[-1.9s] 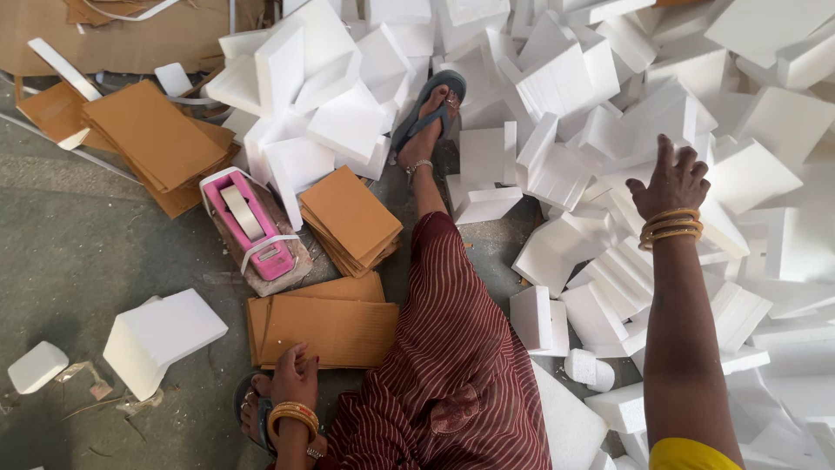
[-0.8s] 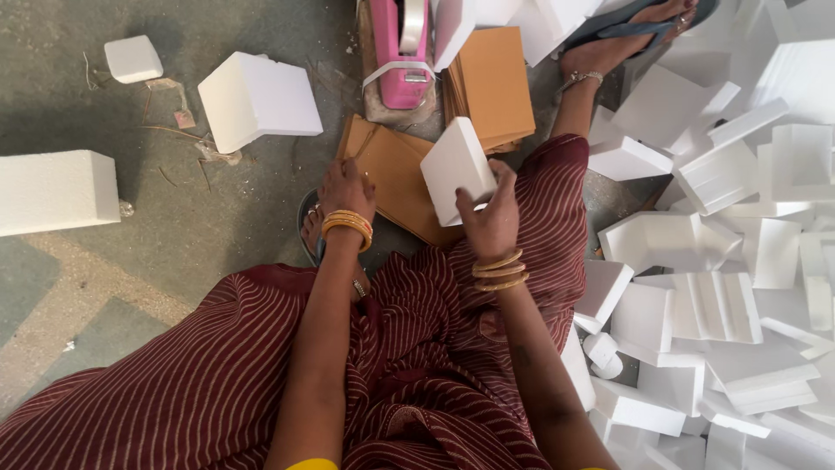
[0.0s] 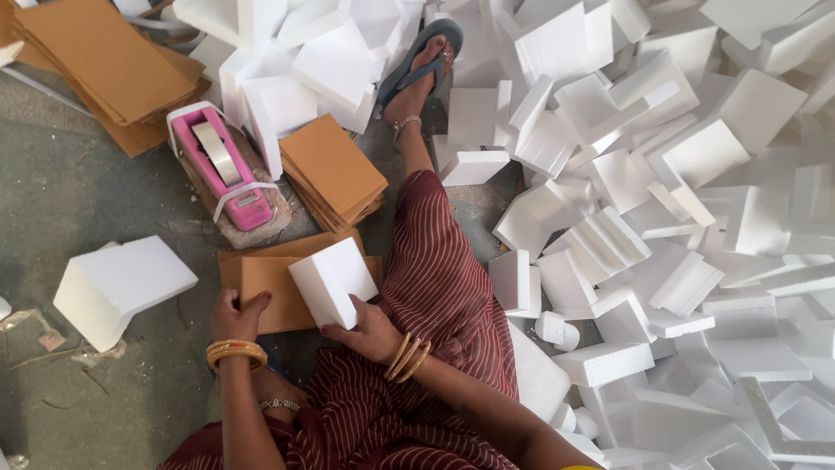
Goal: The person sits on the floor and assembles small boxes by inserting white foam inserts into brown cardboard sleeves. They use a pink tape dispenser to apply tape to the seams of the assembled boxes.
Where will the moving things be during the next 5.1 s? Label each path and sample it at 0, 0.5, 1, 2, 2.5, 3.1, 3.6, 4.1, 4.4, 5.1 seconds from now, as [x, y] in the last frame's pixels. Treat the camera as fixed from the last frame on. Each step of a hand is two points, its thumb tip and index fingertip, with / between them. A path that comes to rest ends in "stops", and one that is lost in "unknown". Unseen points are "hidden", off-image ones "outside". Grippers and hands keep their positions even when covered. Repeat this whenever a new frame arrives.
white L-shaped foam piece: [333, 282] [342, 280] [345, 277] [351, 264] [319, 280] [300, 285] [301, 286] [292, 300] [287, 308] [288, 281]
long brown cardboard sheet: [277, 292] [274, 287] [277, 282] [278, 290] [266, 292] [257, 293] [269, 275] hidden hidden hidden
left hand: [267, 295]/[243, 299] [265, 292]/[247, 296] [267, 287]/[251, 281] [225, 314]/[204, 316] [239, 306]/[220, 305] [245, 318]/[201, 293] [265, 294]/[241, 283] [266, 311]/[235, 306] [252, 326]/[222, 319] [260, 314]/[234, 310]
right hand: [325, 331]/[336, 299] [340, 326]/[341, 303] [342, 323]/[342, 306] [354, 294]/[358, 291] [316, 318]/[325, 309] [280, 333]/[301, 313] [287, 334]/[301, 313] [305, 321]/[309, 287] [327, 287]/[335, 256] [325, 288]/[329, 265]

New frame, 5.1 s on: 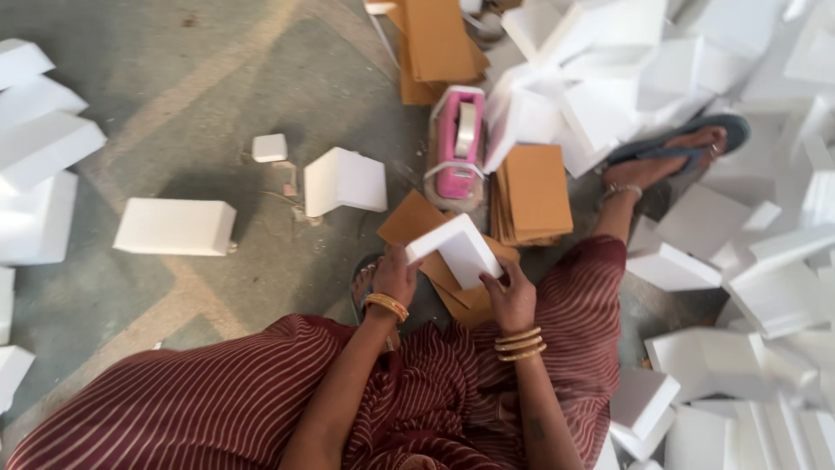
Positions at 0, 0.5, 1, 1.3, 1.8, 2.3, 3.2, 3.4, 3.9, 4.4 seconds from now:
white L-shaped foam piece: [457, 249] [445, 266] [446, 257] [446, 257] [419, 279] [445, 229] [457, 234] stops
brown cardboard sheet: [538, 189] [538, 189] [538, 189] [532, 179] [462, 252] [444, 259] [439, 279] [439, 277] [443, 272] [445, 264]
left hand: [419, 260]/[404, 245] [443, 246]/[443, 222] [441, 242]/[441, 218] [441, 240]/[441, 218] [439, 239]/[443, 217] [438, 247]/[448, 218] [434, 262]/[440, 224] [435, 263]/[440, 224] [437, 261]/[440, 225] [434, 254]/[441, 227]
right hand: [481, 273]/[495, 258] [454, 293]/[464, 295] [496, 217]/[546, 185] [504, 214]/[557, 180] [430, 299]/[477, 259] [411, 302]/[452, 270] [441, 272]/[470, 255] [445, 266]/[470, 250] [454, 258]/[476, 250] [447, 253]/[464, 218]

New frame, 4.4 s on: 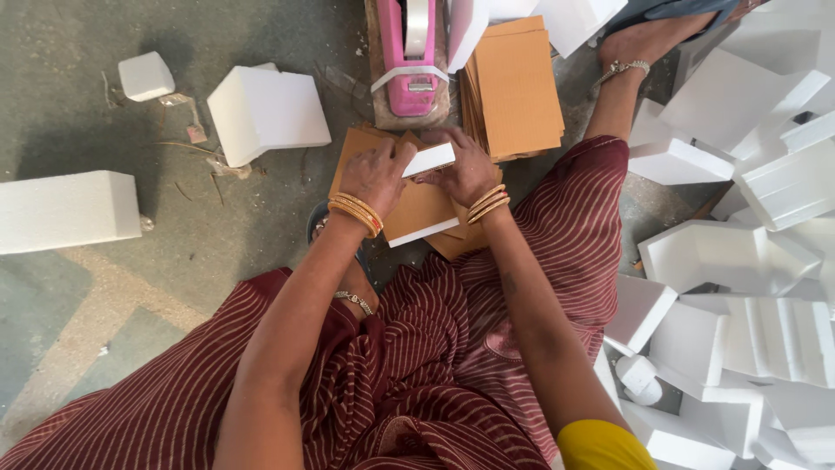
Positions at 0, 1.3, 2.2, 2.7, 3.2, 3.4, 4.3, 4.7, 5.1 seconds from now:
white L-shaped foam piece: [427, 161] [403, 159] [425, 151] [426, 146] [434, 150] [434, 149] [431, 161] [436, 181] [435, 185]
left hand: [403, 185]/[408, 151] [404, 176]/[370, 159] [408, 168]/[394, 141] [407, 164]/[400, 140] [405, 168]/[404, 144] [401, 169]/[405, 145] [398, 169]/[402, 155] [402, 182]/[407, 160] [405, 183]/[411, 158]
right hand: [419, 181]/[435, 134] [417, 178]/[425, 153] [457, 116]/[450, 105] [437, 161]/[433, 162] [425, 172]/[429, 174] [424, 170]/[455, 165] [419, 111]/[439, 61] [421, 146]/[429, 102] [429, 159]/[436, 126]

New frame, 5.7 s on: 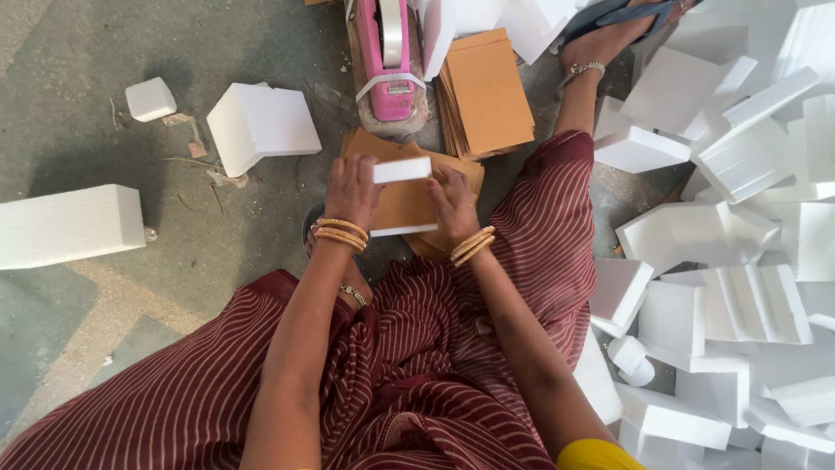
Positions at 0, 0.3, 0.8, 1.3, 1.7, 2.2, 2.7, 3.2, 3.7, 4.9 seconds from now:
white L-shaped foam piece: [402, 172] [380, 151] [379, 150] [399, 143] [411, 149] [411, 138] [413, 135] [401, 131] [403, 134] [410, 144]
brown cardboard sheet: [403, 204] [383, 182] [383, 191] [399, 186] [404, 190] [391, 186] [397, 183] [399, 177] [400, 181] [408, 186]
left hand: [382, 183]/[373, 161] [353, 183]/[326, 173] [417, 219]/[417, 226] [388, 156]/[377, 118] [390, 165]/[380, 142] [389, 156]/[377, 134] [383, 152]/[381, 130] [399, 151]/[379, 100] [391, 157]/[378, 119] [394, 166]/[382, 136]
right hand: [435, 187]/[440, 174] [410, 213]/[418, 197] [417, 171]/[391, 129] [419, 160]/[398, 124] [412, 69]/[411, 78] [409, 184]/[409, 183] [406, 162]/[440, 145] [403, 154]/[418, 120] [403, 155]/[427, 126] [400, 106]/[410, 68]

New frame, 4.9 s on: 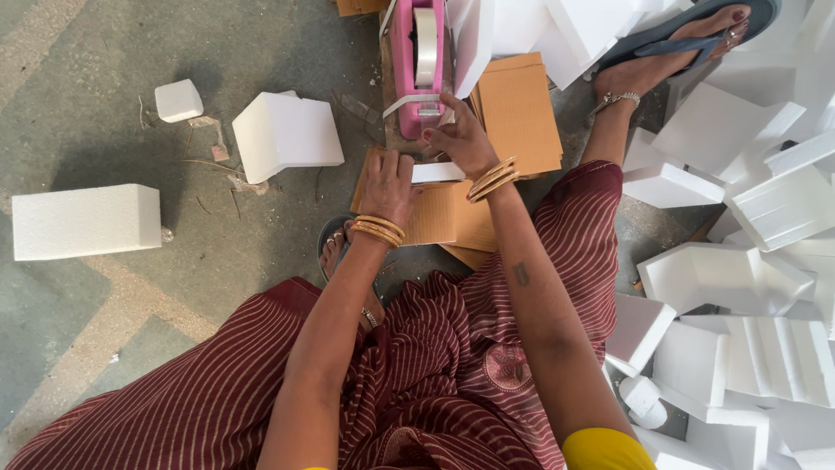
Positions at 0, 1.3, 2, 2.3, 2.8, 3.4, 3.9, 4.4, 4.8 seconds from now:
white L-shaped foam piece: [436, 172] [438, 193] [415, 186] [431, 186] [437, 184] [439, 174] [443, 152] [444, 162] [441, 193]
brown cardboard sheet: [431, 214] [431, 228] [424, 214] [425, 209] [433, 200] [436, 190] [433, 183] [433, 197] hidden
left hand: [418, 193]/[408, 163] [417, 202]/[413, 178] [413, 231]/[373, 196] [425, 207]/[412, 150] [423, 193]/[412, 158] [423, 185]/[414, 154] [422, 166]/[413, 137] [412, 175]/[414, 143] [409, 204]/[411, 172]
right hand: [429, 134]/[442, 95] [439, 173]/[439, 161] [446, 219]/[463, 190] [443, 208]/[450, 176] [768, 350]/[818, 276] [437, 102]/[436, 109] [433, 191]/[435, 191] [433, 184]/[470, 159] [475, 180]/[478, 150]

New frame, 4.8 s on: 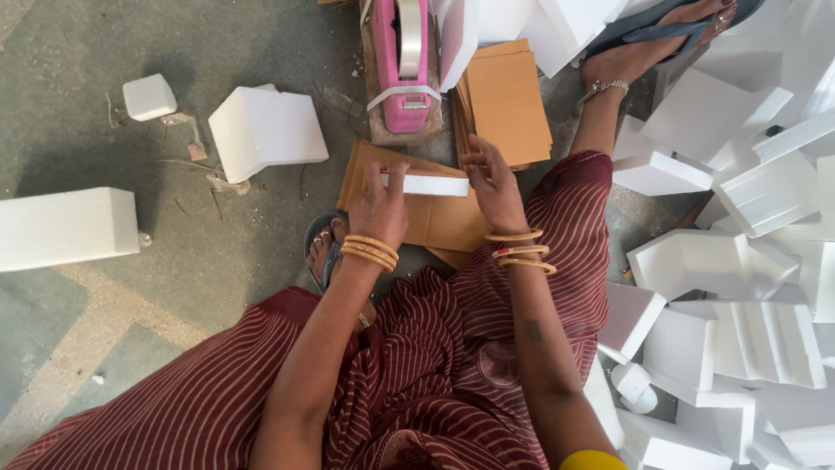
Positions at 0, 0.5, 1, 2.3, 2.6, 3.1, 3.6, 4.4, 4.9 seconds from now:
white L-shaped foam piece: [432, 185] [428, 182] [430, 217] [436, 241] [439, 251] [421, 175] [696, 295] hidden hidden
long brown cardboard sheet: hidden hidden [405, 190] [429, 207] [433, 219] hidden hidden hidden hidden
brown cardboard sheet: hidden hidden hidden hidden hidden [435, 208] [692, 314] hidden hidden
clear tape strip: hidden [416, 156] [424, 194] hidden hidden hidden hidden hidden hidden
left hand: [400, 197]/[401, 165] [404, 191]/[404, 164] [405, 221]/[408, 199] [407, 235]/[417, 217] [411, 246]/[422, 229] [400, 208]/[379, 189] [530, 293]/[536, 257] [481, 265]/[478, 238] [441, 231]/[433, 209]
right hand: [466, 172]/[468, 142] [416, 128]/[428, 79] [423, 177]/[430, 133] [433, 196]/[444, 160] [432, 191]/[437, 177] [484, 231]/[488, 201] [749, 355]/[792, 321] unknown

